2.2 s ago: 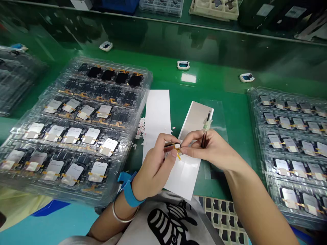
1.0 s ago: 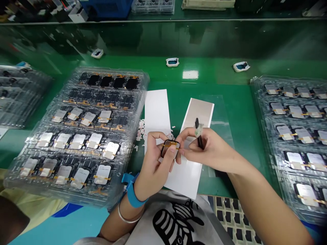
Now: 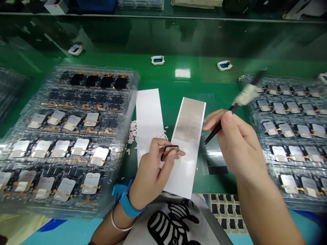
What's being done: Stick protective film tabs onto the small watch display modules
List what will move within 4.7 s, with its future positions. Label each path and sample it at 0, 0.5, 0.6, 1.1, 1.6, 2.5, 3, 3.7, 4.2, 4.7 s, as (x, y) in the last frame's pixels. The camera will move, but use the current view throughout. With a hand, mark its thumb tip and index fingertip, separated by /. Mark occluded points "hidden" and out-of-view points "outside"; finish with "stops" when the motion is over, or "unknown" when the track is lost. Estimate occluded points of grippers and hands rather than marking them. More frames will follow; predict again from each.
black tweezers with taped grip: (234, 109) (229, 136) (229, 135) (231, 136) (252, 154) (234, 152) (242, 155) (256, 163) stops
watch display module with orange flex cable: (170, 150) (186, 158) (186, 158) (185, 156) (174, 151) (175, 151) (174, 151) (211, 175) stops
small beige film tab: hidden hidden hidden (188, 142) (190, 148) (178, 153) (175, 153) hidden hidden hidden
left hand: (174, 151)/(172, 150) (189, 159)/(195, 154) (188, 159)/(194, 153) (187, 157)/(194, 154) (178, 145)/(177, 144) (173, 147)/(176, 147) (175, 145)/(172, 147) (211, 177)/(215, 178) (208, 179)/(209, 179) (209, 180)/(211, 180)
right hand: (224, 113)/(205, 130) (204, 133)/(210, 136) (204, 133)/(210, 135) (209, 134)/(213, 137) (222, 145)/(232, 149) (203, 146)/(213, 149) (212, 150)/(222, 150) (228, 162)/(229, 162) (227, 164)/(229, 163) (229, 162)/(233, 163)

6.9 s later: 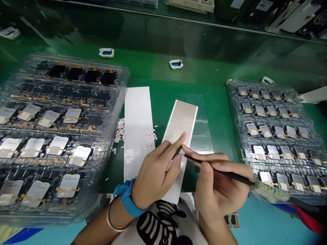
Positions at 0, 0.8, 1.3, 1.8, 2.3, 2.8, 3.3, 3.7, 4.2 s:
black tweezers with taped grip: (244, 180) (234, 171) (227, 163) (221, 157) (217, 180) (181, 190) (176, 139) (191, 132) (190, 142)
watch display module with orange flex cable: (176, 153) (175, 167) (91, 117) (94, 118) stops
watch display module with orange flex cable: (57, 71) (57, 71) (57, 71) (54, 71) (120, 158) (156, 157) (153, 150) stops
left hand: (179, 155)/(185, 132) (173, 175)/(186, 156) (91, 112)/(96, 109) (64, 71)/(52, 67) (122, 162)/(126, 161) (165, 156)/(168, 157) (155, 146)/(157, 148) stops
right hand: (201, 164)/(216, 168) (206, 161)/(227, 164) unknown

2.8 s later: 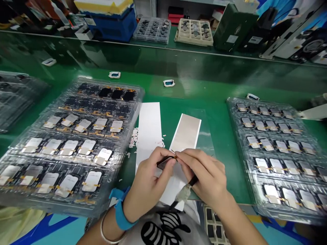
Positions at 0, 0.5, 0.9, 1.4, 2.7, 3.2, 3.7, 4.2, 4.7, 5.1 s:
black tweezers with taped grip: (187, 189) (182, 147) (195, 140) (194, 149) (213, 151) (212, 151) (216, 151) (209, 155) (210, 150) (222, 153)
watch display module with orange flex cable: (166, 161) (163, 155) (162, 154) (163, 154) hidden (183, 169) (184, 168) (181, 160) (177, 153) (173, 152)
left hand: (174, 160)/(176, 161) (165, 151)/(166, 153) (165, 152)/(165, 150) (166, 152)/(165, 153) (179, 170)/(186, 169) (179, 169)/(186, 168) (180, 168)/(186, 168) (177, 168)/(184, 165) (178, 154)/(183, 153) (178, 151)/(179, 154)
right hand: (181, 160)/(177, 154) (177, 146)/(174, 145) (169, 149)/(170, 157) (168, 150)/(168, 155) (196, 146)/(201, 149) (197, 145)/(202, 148) (197, 147)/(205, 149) (190, 150)/(192, 151) (192, 146)/(196, 148) (205, 148)/(211, 151)

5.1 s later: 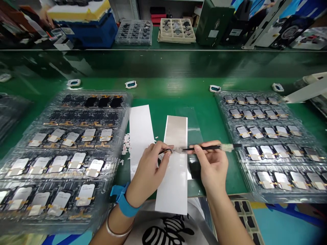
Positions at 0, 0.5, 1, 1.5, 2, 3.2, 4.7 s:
black tweezers with taped grip: (212, 148) (208, 154) (207, 154) (206, 154) (212, 164) (224, 161) (221, 171)
watch display module with orange flex cable: (165, 152) (166, 156) (167, 155) (166, 156) (165, 156) (194, 180) (172, 158)
small beige film tab: (177, 149) (168, 157) (169, 157) (168, 157) (167, 158) hidden hidden
left hand: (170, 151)/(171, 154) (165, 148)/(167, 153) (165, 148)/(168, 153) (165, 148)/(166, 153) (167, 147)/(164, 153) (193, 182)/(196, 179) (171, 160)/(179, 141)
right hand: (195, 144)/(202, 146) (190, 151)/(198, 152) (190, 151)/(198, 153) (189, 151)/(197, 153) (190, 159)/(198, 162) (203, 164)/(207, 165) (190, 163)/(199, 164)

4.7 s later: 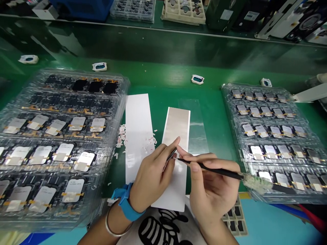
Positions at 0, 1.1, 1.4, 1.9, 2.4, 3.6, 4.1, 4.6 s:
black tweezers with taped grip: (232, 175) (226, 168) (227, 172) (227, 173) (227, 174) (227, 178) (223, 166) (221, 158)
watch display module with orange flex cable: (172, 154) (172, 152) (172, 152) (172, 152) (172, 152) (171, 153) (68, 130) (82, 103)
left hand: (170, 157)/(181, 136) (172, 157)/(178, 134) (171, 156)/(179, 135) (171, 157)/(179, 135) (171, 156)/(178, 135) (172, 155)/(179, 132) (68, 134)/(76, 123) (79, 81)/(79, 84)
right hand: (193, 163)/(206, 165) (190, 159)/(201, 160) (190, 160)/(201, 162) (189, 160)/(201, 163) (188, 162)/(201, 163) (186, 164)/(196, 165) unknown

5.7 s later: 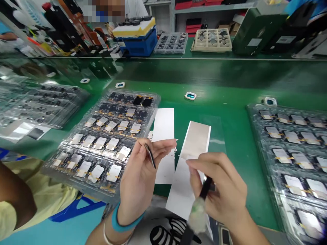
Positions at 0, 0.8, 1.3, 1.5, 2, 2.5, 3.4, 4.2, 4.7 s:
black tweezers with taped grip: (202, 197) (187, 178) (185, 179) (193, 183) (187, 178) (187, 177) (187, 179) (203, 140) (208, 146)
watch display module with orange flex cable: (150, 155) (150, 145) (157, 147) (160, 148) (160, 148) (162, 149) (171, 152) stops
left hand: (144, 144)/(155, 153) (146, 137)/(156, 136) (152, 139)/(157, 142) (154, 139)/(158, 143) (155, 140)/(158, 143) (156, 141)/(160, 144) (177, 152)/(180, 150) (174, 150)/(174, 152) (173, 152)/(173, 152)
right hand: (198, 169)/(187, 166) (188, 158)/(178, 154) (189, 158)/(174, 152) (192, 159)/(181, 157) (192, 159)/(181, 160) (193, 161)/(176, 153) (186, 152)/(181, 146) (175, 147)/(176, 151) (176, 149)/(177, 155)

